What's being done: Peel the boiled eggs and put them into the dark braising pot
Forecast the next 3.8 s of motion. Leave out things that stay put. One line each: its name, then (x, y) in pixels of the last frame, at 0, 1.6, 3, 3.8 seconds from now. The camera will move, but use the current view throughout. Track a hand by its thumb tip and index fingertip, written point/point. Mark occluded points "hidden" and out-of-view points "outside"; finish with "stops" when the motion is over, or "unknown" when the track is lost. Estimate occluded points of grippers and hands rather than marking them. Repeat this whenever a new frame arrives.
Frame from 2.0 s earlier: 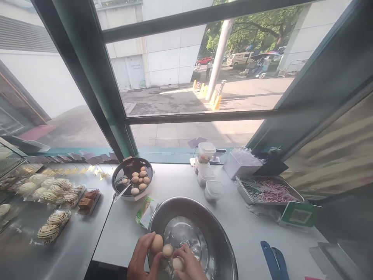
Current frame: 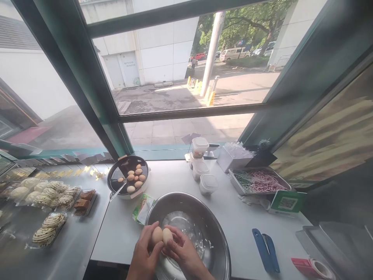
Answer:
pale brown boiled egg: (157, 235) (152, 237) (165, 237) (150, 237)
pale brown boiled egg: hidden hidden (174, 234) (166, 231)
right hand: (170, 239)/(165, 228) (164, 257)/(163, 254) (176, 238)/(170, 225) (169, 233)/(166, 223)

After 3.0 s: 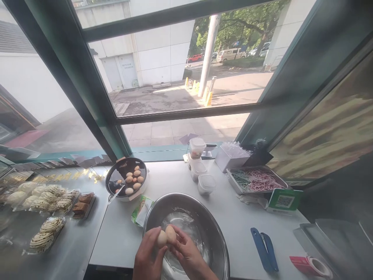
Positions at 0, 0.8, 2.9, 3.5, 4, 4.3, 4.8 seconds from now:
pale brown boiled egg: (162, 238) (147, 238) (119, 238) (116, 235) (116, 232) stops
pale brown boiled egg: (171, 234) (163, 232) hidden hidden hidden hidden hidden
left hand: (160, 243)/(158, 229) (150, 242)/(147, 229) (123, 234)/(118, 230) (118, 235)/(117, 228) (116, 232)/(117, 227) (110, 228)/(112, 224) (113, 237)/(117, 226)
right hand: (172, 239)/(168, 226) (166, 234)/(163, 224) (186, 246)/(183, 241) (185, 242)/(182, 236) (182, 240)/(180, 236) stops

